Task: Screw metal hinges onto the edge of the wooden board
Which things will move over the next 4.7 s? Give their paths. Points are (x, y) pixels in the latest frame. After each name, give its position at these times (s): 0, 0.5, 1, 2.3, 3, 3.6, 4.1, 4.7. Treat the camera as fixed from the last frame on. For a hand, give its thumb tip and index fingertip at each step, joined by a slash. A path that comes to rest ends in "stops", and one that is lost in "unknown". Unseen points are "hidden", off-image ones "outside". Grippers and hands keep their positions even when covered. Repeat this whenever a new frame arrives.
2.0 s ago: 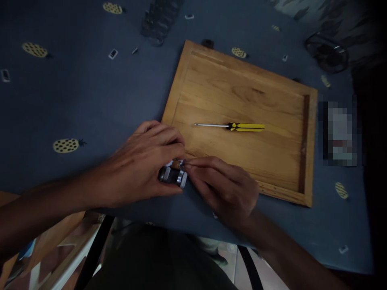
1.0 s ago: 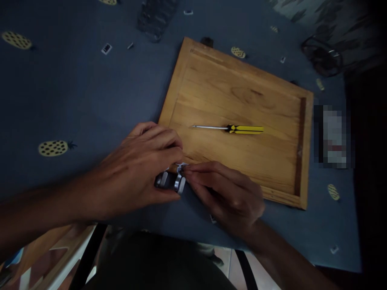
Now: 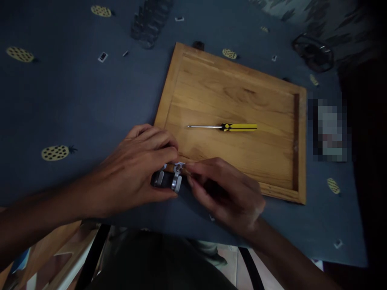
right hand: (188, 178)/(181, 171) (201, 169)/(205, 188) (186, 173)/(175, 166) (183, 173)/(177, 165) (182, 172)/(176, 169) (185, 176)/(174, 176) (184, 172)/(178, 165) (186, 171)/(179, 169)

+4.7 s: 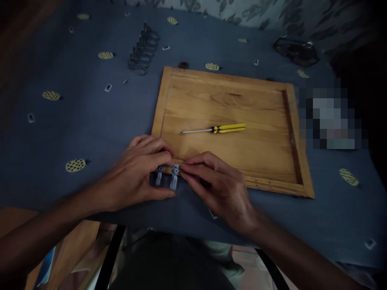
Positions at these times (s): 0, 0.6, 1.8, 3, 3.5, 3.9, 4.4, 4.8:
small metal screw: (125, 81) (125, 81) (132, 90) (175, 169) stops
right hand: (184, 173)/(177, 172) (184, 177)/(173, 173) (129, 96)/(132, 93) (172, 167)/(176, 161) (174, 166)/(177, 156) (176, 167)/(174, 146) (177, 168)/(174, 147) (170, 169)/(169, 150)

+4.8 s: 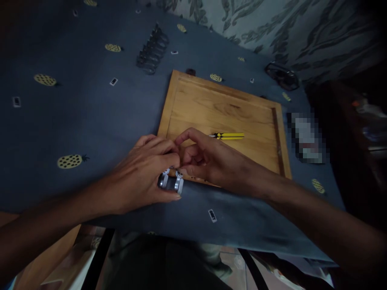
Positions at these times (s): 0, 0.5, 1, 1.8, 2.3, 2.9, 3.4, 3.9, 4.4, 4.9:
yellow and black screwdriver: (219, 135) (219, 135) (219, 135) hidden hidden hidden hidden (268, 175) hidden hidden
right hand: (175, 171)/(175, 151) (173, 169)/(179, 150) (230, 141)/(229, 131) unknown

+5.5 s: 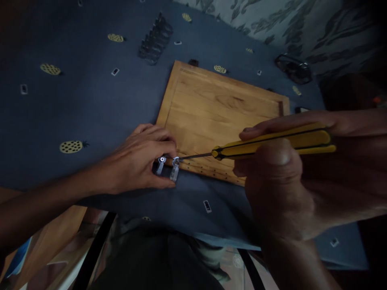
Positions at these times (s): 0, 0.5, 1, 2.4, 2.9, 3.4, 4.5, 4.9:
yellow and black screwdriver: (247, 147) (242, 147) (240, 151) (236, 146) (241, 148) (246, 150) (224, 157) (220, 171)
right hand: (256, 132)/(253, 125) (234, 140)/(249, 125) (251, 148)/(243, 130) unknown

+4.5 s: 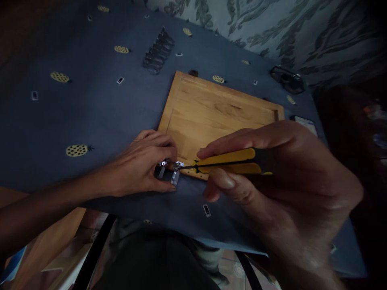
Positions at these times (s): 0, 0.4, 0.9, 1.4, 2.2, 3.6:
yellow and black screwdriver: (221, 164) (218, 176) (226, 160) (256, 159) (234, 160) (244, 160)
right hand: (197, 172)/(218, 147) (213, 178)/(214, 153) (221, 161)/(222, 135) (248, 155)/(264, 147) (217, 167)/(254, 134) (236, 158)/(264, 147)

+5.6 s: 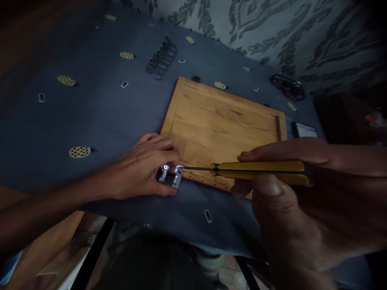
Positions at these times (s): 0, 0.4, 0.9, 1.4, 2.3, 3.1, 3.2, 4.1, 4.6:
yellow and black screwdriver: (243, 170) (238, 172) (238, 172) (248, 173) hidden (234, 173) (234, 173) (242, 170) (231, 162)
right hand: (235, 172)/(255, 156) (231, 170)/(251, 157) (248, 176)/(258, 152) (243, 159)/(253, 152) unknown

